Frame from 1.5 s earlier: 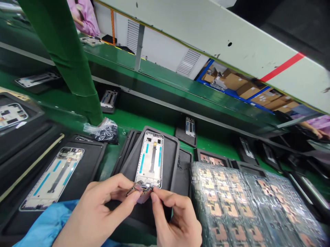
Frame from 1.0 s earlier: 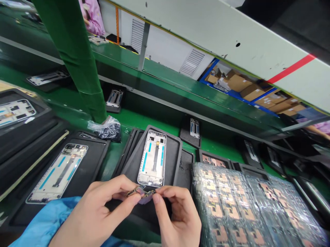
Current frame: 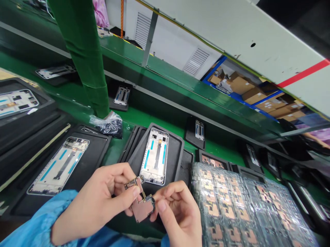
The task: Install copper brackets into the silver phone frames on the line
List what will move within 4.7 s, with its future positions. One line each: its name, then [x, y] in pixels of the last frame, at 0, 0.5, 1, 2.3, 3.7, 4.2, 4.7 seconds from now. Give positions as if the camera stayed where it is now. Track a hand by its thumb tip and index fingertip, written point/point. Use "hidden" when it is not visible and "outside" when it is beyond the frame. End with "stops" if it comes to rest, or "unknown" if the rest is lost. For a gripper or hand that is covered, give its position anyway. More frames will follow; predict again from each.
copper bracket: [141, 201] [142, 201] [142, 199] hidden [156, 134] [156, 133] [160, 135]
left hand: [146, 185]/[139, 195] [145, 184]/[136, 196] [139, 189]/[135, 199] [173, 181]/[170, 174] unknown
right hand: [160, 195]/[163, 198] [166, 191]/[164, 193] [159, 189]/[162, 195] unknown

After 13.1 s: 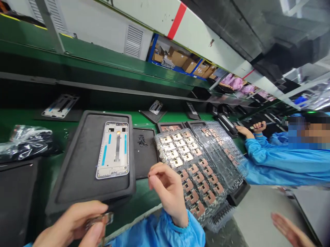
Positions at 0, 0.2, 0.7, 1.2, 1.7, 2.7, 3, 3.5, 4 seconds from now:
copper bracket: hidden [113, 232] [105, 227] [97, 222] [88, 216] [72, 230] [74, 227] [73, 223] [78, 216]
right hand: [151, 173]/[148, 176] [145, 199]/[147, 194] [124, 221]/[126, 214] [119, 200]/[127, 198] [96, 210]/[115, 199] [80, 227]/[102, 212] [86, 215]/[104, 208] [80, 212]/[102, 208] [99, 199]/[103, 196]

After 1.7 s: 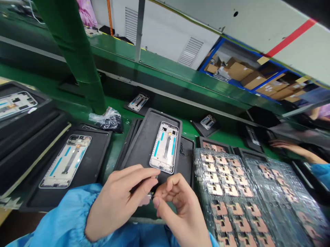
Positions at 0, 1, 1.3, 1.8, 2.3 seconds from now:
left hand: [152, 179]/[161, 175] [149, 176]/[158, 175] [150, 173]/[159, 174] [151, 168]/[158, 170] [155, 162]/[158, 165]
right hand: [155, 193]/[166, 193] [154, 200]/[162, 198] [157, 193]/[163, 196] [153, 188]/[161, 194] [163, 186]/[163, 185]

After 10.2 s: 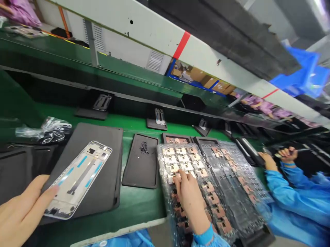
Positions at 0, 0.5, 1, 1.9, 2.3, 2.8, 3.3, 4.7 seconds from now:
copper bracket: hidden [178, 178] [116, 184] [87, 155] [89, 153] [92, 161] [91, 163] [98, 164]
right hand: [176, 177]/[177, 172] [176, 173]/[180, 175] [128, 175]/[129, 176] [134, 154]/[131, 159] [108, 160]/[101, 169] [93, 165]/[104, 159] [89, 169]/[102, 163] [101, 165]/[98, 160]

